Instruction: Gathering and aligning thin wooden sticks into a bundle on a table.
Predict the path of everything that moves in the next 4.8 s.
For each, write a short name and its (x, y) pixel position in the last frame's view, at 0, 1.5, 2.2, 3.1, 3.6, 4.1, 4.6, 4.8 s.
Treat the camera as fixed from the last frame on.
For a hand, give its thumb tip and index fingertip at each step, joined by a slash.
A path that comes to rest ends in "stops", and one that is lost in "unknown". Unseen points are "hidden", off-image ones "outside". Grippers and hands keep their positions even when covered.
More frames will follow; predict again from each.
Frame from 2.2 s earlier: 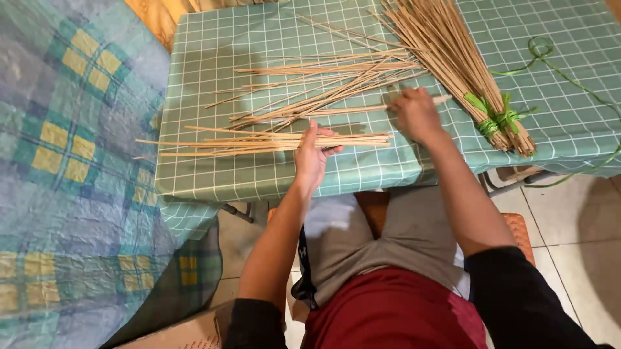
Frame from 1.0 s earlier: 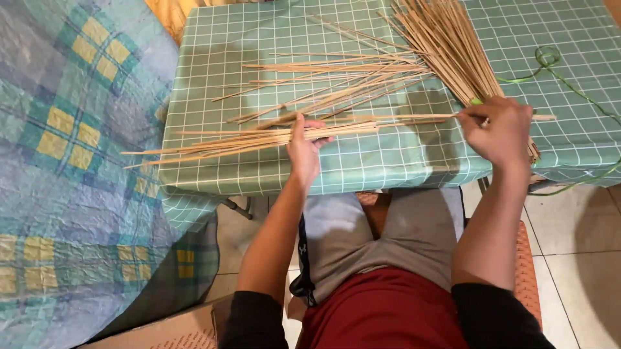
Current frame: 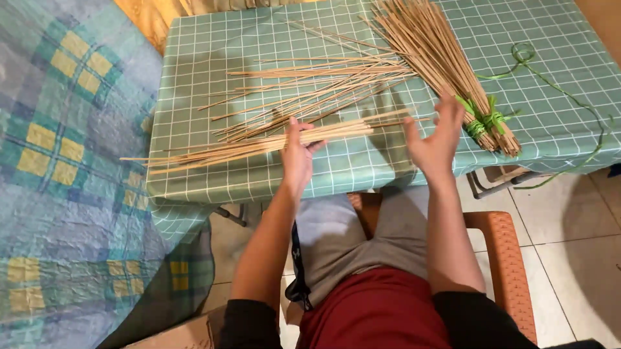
thin wooden stick: (369, 127) (369, 127) (369, 127) (369, 127) (369, 136) (359, 136) (361, 132) (364, 131)
left hand: (289, 120)/(308, 128) (299, 121)/(320, 132) (316, 126)/(327, 136) (326, 136)/(336, 136) (327, 140)/(334, 140) (325, 134)/(332, 122) (302, 124)/(322, 135) (302, 123)/(323, 135)
right hand: (410, 121)/(437, 90) (356, 148)/(367, 118) (382, 131)/(381, 115) (381, 130)/(372, 132) (389, 136)/(388, 135) (389, 138)/(383, 136) (410, 131)/(436, 101) (417, 129)/(446, 106)

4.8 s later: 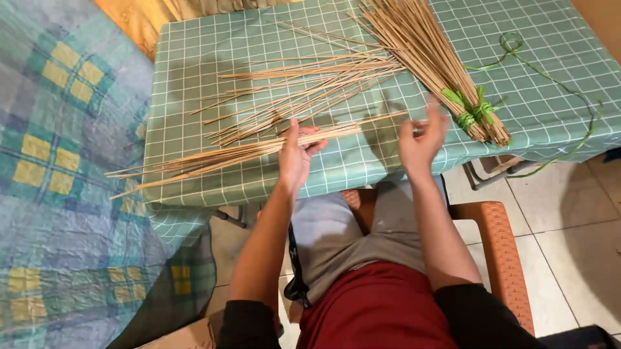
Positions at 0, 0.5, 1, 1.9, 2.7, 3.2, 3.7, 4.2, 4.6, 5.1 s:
untied bundle of thin wooden sticks: (244, 152) (248, 153) (246, 152) (260, 144) (250, 145) (244, 155) stops
thin wooden stick: hidden hidden hidden (313, 102) (331, 110) (312, 128) hidden hidden hidden hidden
left hand: (291, 122)/(312, 133) (291, 122)/(313, 132) (303, 125)/(322, 139) (322, 137)/(314, 112) (312, 122)/(314, 118) (298, 122)/(308, 123) stops
right hand: (404, 122)/(431, 98) (379, 131)/(401, 99) (361, 131)/(357, 121) (373, 90)/(364, 72) (368, 120)/(357, 118) (379, 113)/(383, 94) (384, 125)/(422, 91) (368, 133)/(384, 105) (367, 133)/(390, 107) (360, 145)/(370, 116)

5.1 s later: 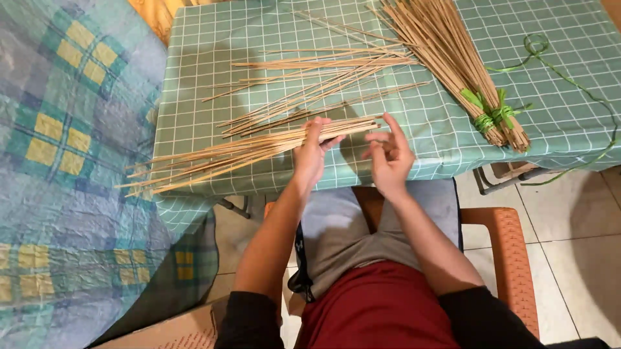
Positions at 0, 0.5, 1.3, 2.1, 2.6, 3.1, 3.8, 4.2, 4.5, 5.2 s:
untied bundle of thin wooden sticks: (260, 146) (267, 147) (283, 165) (272, 156) (270, 150) (268, 141) (264, 144) (259, 145) (258, 146) (254, 148)
thin wooden stick: (346, 103) (346, 103) (346, 103) (346, 103) (346, 103) (346, 103) (340, 110) (336, 123) hidden hidden
left hand: (317, 119)/(324, 123) (323, 121)/(331, 125) (349, 131)/(356, 134) (337, 135)/(347, 130) (335, 137)/(341, 117) (336, 135)/(343, 119) (329, 125)/(336, 116) (323, 116)/(334, 109) (317, 118)/(335, 128) (312, 118)/(327, 129)
right hand: (376, 144)/(388, 115) (382, 131)/(406, 109) (419, 110)/(397, 102) (393, 124)/(394, 116) (396, 114)/(398, 105) (402, 97)/(395, 77) (405, 99)/(402, 94) (391, 120)/(389, 121) (384, 121)/(399, 112) (407, 119)/(391, 104)

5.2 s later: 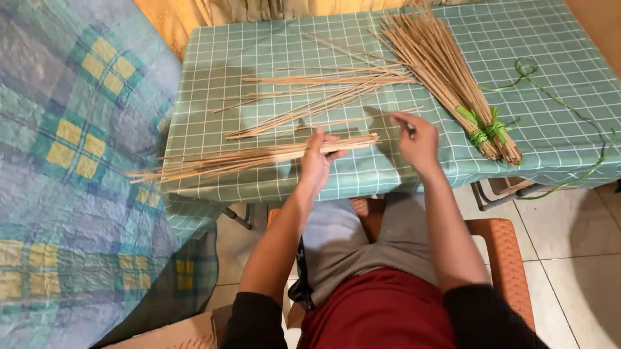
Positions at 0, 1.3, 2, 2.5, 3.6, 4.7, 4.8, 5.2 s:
thin wooden stick: (347, 119) (334, 135) hidden hidden hidden hidden hidden hidden
few thin wooden sticks: hidden hidden (318, 103) (311, 110) (323, 139) (313, 137) (313, 138) hidden
left hand: (317, 129)/(331, 139) (314, 129)/(327, 138) (323, 130)/(333, 141) (321, 127)/(331, 136) (334, 132)/(343, 134) (312, 128)/(323, 134) (313, 128)/(323, 134) (311, 126)/(326, 138)
right hand: (405, 132)/(390, 117) (394, 132)/(406, 122) (384, 107)/(377, 91) (369, 99)/(364, 94) (383, 148)/(371, 144) (406, 134)/(439, 112) (402, 135)/(418, 113) (375, 146)/(385, 118)

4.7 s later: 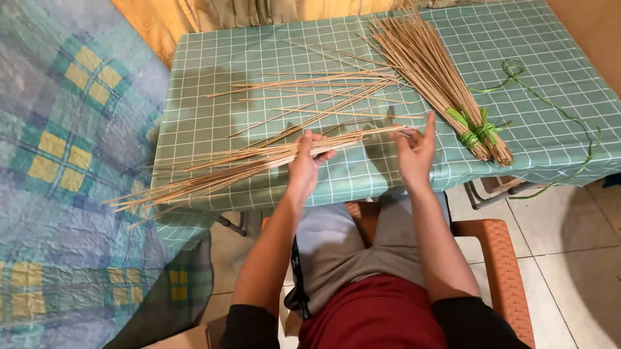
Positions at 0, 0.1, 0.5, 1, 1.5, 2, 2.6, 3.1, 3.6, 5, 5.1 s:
untied bundle of thin wooden sticks: (248, 164) (248, 165) (252, 162) (252, 160) (269, 166) (280, 179) (268, 171) (263, 163) (262, 162) (254, 162) (253, 161)
thin wooden stick: (349, 113) (349, 113) (349, 113) (349, 113) (349, 113) (349, 113) (349, 113) (349, 113) (344, 121) (342, 140) (342, 140)
left hand: (305, 134)/(315, 140) (305, 134)/(315, 139) (303, 132)/(319, 144) (307, 133)/(325, 140) (327, 138)/(339, 151) (327, 144)/(354, 146) (328, 148)/(338, 139) (317, 148)/(327, 142) (317, 147)/(327, 142) (314, 142)/(317, 127) (313, 142)/(316, 128)
right hand: (399, 138)/(431, 116) (395, 139)/(410, 117) (368, 151)/(377, 123) (353, 162)/(369, 126) (366, 140)/(364, 133) (405, 128)/(393, 141) (388, 128)/(380, 131) (373, 116)/(367, 108) (385, 121)/(381, 117) (401, 131)/(415, 115) (405, 130)/(413, 120)

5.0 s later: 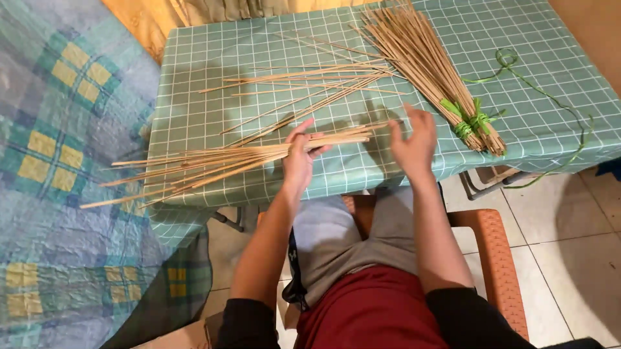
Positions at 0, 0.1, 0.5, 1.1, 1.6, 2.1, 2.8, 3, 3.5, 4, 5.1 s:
untied bundle of thin wooden sticks: (247, 157) (247, 157) (248, 158) (251, 155) (254, 157) (258, 159) (259, 157) (255, 159) (263, 157) (266, 157) (266, 150)
left hand: (308, 135)/(311, 120) (307, 135)/(310, 121) (308, 136)/(312, 125) (310, 136)/(314, 130) (314, 136)/(317, 132) (317, 137)/(320, 133) (316, 135)/(319, 131) (327, 139)/(331, 136) (318, 130)/(339, 133) (324, 142)/(329, 135) (324, 139)/(330, 137)
right hand: (395, 122)/(409, 106) (399, 122)/(408, 111) (399, 121)/(408, 110) (391, 130)/(393, 125) (390, 129)/(393, 127) (387, 131)/(387, 129) (391, 123)/(373, 122) (371, 130)/(372, 129) (387, 129)/(380, 128) (390, 119)/(381, 117) (358, 96)/(359, 96)

